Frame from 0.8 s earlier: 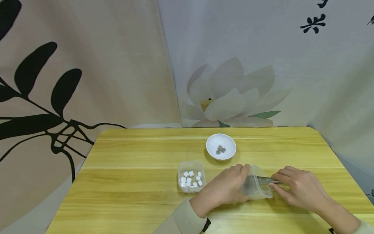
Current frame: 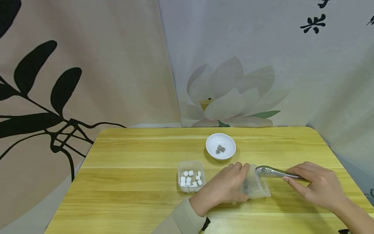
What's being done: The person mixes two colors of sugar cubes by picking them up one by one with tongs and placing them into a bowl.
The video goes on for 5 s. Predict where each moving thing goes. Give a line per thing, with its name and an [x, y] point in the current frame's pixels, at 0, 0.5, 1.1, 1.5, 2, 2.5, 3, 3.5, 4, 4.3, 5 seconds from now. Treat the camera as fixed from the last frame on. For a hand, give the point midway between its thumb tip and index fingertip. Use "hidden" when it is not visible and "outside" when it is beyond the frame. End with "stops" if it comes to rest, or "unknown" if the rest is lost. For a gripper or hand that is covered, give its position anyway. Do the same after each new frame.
metal tongs: [280, 174] [285, 165] [260, 141] [252, 140] [274, 151] [286, 165] [284, 176] [271, 181] [270, 178] [270, 177] [266, 182]
brown sugar cube: hidden [262, 166] [239, 143] [223, 148] stops
right hand: [281, 177] [287, 169] [261, 145] [252, 142] [273, 154] [285, 168] [283, 178] [270, 182] [268, 180] [269, 178] [266, 183]

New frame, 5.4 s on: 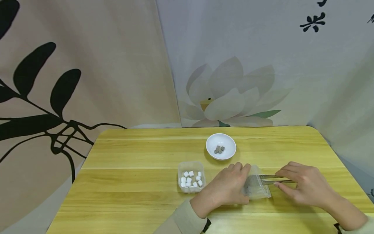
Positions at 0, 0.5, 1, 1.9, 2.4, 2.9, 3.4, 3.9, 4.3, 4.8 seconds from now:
metal tongs: [271, 179] [284, 176] [289, 168] [254, 145] [255, 146] [274, 154] [290, 168] [286, 179] [276, 183] [269, 184]
brown sugar cube: hidden [261, 177] [264, 167] [233, 146] [221, 153] stops
right hand: [271, 181] [285, 179] [293, 171] [256, 148] [256, 148] [275, 157] [293, 172] [285, 182] [276, 185] [267, 186]

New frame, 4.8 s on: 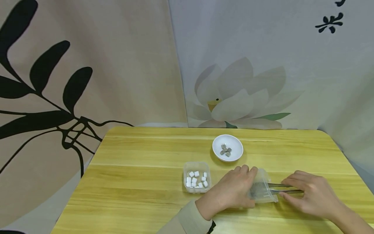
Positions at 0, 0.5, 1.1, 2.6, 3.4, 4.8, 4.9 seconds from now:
metal tongs: [276, 189] [279, 188] [297, 178] [268, 148] [299, 169] [283, 190] [282, 190]
brown sugar cube: hidden hidden [270, 178] [224, 154] stops
right hand: [275, 191] [280, 190] [301, 182] [269, 150] [301, 172] [282, 191] [281, 192]

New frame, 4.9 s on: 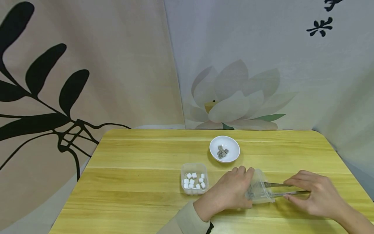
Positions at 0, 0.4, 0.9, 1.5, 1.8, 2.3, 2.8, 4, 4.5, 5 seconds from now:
metal tongs: [278, 190] [275, 190] [274, 189] [273, 189] [278, 186] [279, 188] [274, 188] [291, 165] [263, 148] [257, 146]
brown sugar cube: hidden hidden hidden hidden hidden hidden hidden [264, 163] [240, 146] [227, 156]
right hand: [278, 191] [274, 191] [273, 190] [273, 191] [278, 188] [281, 190] [277, 190] [295, 169] [266, 151] [258, 148]

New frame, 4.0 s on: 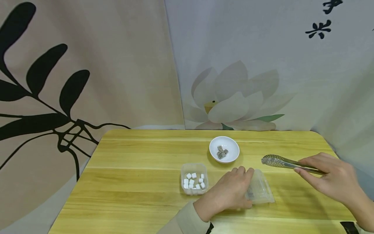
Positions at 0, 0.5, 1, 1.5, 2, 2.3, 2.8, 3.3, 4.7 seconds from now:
metal tongs: [290, 164] [262, 147] [256, 145] [276, 153] [292, 169] [292, 179] [281, 186] [274, 189] [271, 190]
brown sugar cube: [264, 162] [240, 145] [227, 156] stops
right hand: [294, 168] [265, 150] [258, 147] [276, 155] [294, 173] [292, 182] [282, 187] [275, 190] [275, 191]

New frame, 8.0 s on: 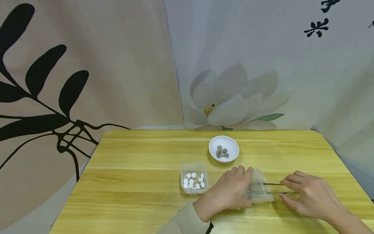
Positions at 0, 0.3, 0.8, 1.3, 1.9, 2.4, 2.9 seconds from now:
metal tongs: [271, 189] [271, 188] [270, 190] [271, 189] [292, 182] [288, 164] [267, 148]
brown sugar cube: hidden hidden hidden hidden [266, 180] [263, 161] [245, 146]
right hand: [276, 190] [276, 190] [275, 191] [276, 191] [297, 186] [293, 168] [270, 152]

